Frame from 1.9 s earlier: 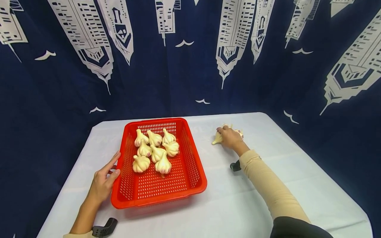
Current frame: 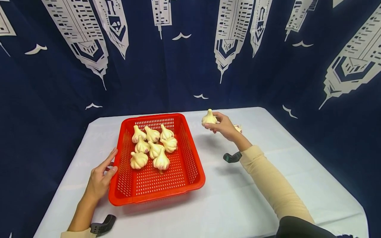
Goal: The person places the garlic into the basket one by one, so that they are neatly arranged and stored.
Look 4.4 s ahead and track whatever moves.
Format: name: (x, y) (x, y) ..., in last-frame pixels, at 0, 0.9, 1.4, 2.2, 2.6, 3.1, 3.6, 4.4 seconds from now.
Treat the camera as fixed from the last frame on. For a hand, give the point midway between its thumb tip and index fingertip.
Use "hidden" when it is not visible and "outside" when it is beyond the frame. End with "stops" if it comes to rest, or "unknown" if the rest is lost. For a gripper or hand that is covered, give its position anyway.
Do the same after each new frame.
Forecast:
white garlic bulb: (210, 120) (192, 121) (178, 128) (172, 136) (170, 143) (172, 153) stops
right hand: (210, 120) (193, 121) (180, 129) (174, 135) (178, 142) (177, 153) (177, 155) (174, 150)

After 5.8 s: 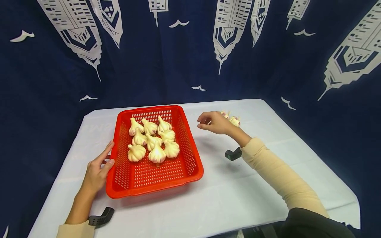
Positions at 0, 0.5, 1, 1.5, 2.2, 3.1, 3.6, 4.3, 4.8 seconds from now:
white garlic bulb: (235, 122) (235, 122) (235, 122) (231, 123) (231, 123) (231, 122) (223, 120) (214, 116) (204, 122)
right hand: (203, 125) (219, 119) (231, 117) (234, 120) (237, 123) (236, 122) (228, 120) (219, 113) (204, 120)

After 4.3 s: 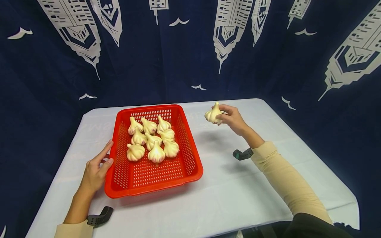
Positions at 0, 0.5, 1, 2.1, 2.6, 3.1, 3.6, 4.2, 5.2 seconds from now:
white garlic bulb: (214, 116) (204, 122) (193, 125) (177, 126) (170, 130) (152, 138) (139, 151) (139, 161) (136, 169)
right hand: (219, 113) (204, 119) (192, 124) (178, 123) (171, 127) (155, 135) (143, 141) (139, 154) (138, 166)

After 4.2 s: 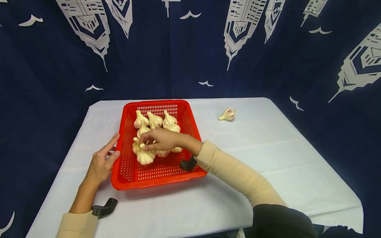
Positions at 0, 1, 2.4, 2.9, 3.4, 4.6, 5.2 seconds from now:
white garlic bulb: (146, 155) (142, 163) (142, 163) (147, 161) stops
right hand: (147, 149) (145, 161) (145, 160) (146, 154) (160, 133) (211, 110) (228, 114)

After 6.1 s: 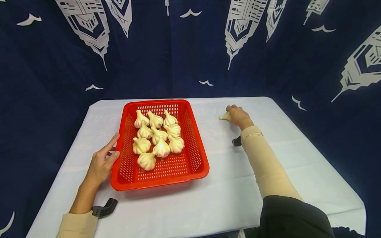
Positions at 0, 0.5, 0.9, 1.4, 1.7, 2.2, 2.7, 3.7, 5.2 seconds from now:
purple-streaked garlic bulb: (228, 116) (227, 113) (224, 108) (220, 104) (216, 105) (209, 106) (199, 110) (184, 117) (167, 149)
right hand: (234, 115) (232, 112) (228, 107) (222, 104) (218, 105) (210, 106) (199, 112) (181, 120) (170, 148)

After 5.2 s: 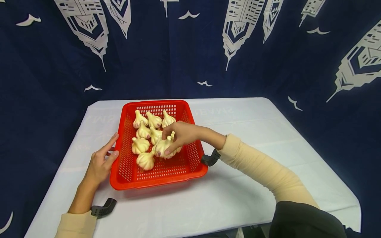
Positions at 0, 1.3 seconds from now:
purple-streaked garlic bulb: (167, 147) (167, 161)
right hand: (169, 147) (171, 162)

